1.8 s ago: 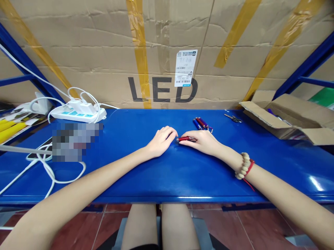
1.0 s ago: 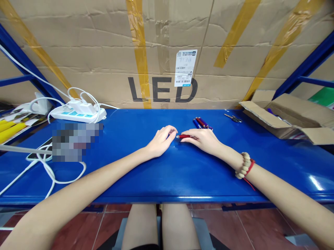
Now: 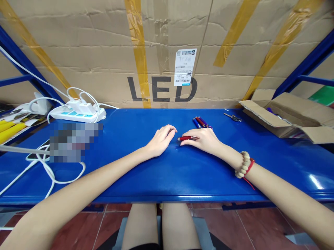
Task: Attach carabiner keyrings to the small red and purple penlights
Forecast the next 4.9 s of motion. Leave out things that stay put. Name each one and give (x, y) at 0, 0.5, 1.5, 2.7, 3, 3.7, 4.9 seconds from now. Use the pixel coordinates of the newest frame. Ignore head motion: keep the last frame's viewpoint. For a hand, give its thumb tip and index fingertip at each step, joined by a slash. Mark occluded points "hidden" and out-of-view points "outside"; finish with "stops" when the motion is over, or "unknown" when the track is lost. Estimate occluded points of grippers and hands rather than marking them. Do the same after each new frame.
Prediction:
right hand: (181, 143)/(180, 140) (181, 142)/(179, 139) (181, 142)/(180, 140) (183, 137)/(180, 133) (183, 136)/(180, 133) (180, 144)/(182, 140) (181, 143)/(180, 140)

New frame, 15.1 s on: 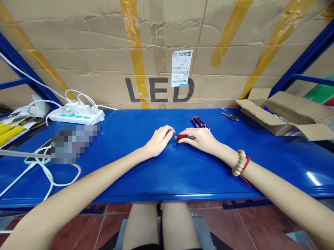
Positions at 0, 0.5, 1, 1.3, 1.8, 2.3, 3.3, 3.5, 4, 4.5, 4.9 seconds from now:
small red penlight: (183, 137) (183, 136) (183, 136) (183, 136) (184, 139) (183, 136) (183, 134) (183, 133) (182, 131) stops
right hand: (179, 141)/(177, 138) (179, 139)/(178, 137) (179, 140)/(178, 137) (179, 139)/(178, 137) (179, 143)/(180, 140) (179, 140)/(179, 138) (180, 137)/(177, 130) (181, 137)/(178, 130) (182, 133)/(177, 130) (184, 130)/(178, 129) (183, 130)/(178, 129)

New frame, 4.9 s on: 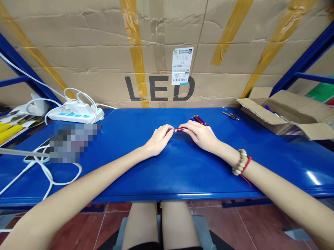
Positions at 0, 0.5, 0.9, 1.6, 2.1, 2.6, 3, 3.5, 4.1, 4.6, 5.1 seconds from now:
right hand: (184, 129)/(179, 128) (184, 130)/(178, 128) (182, 133)/(179, 130) (180, 137)/(180, 133) stops

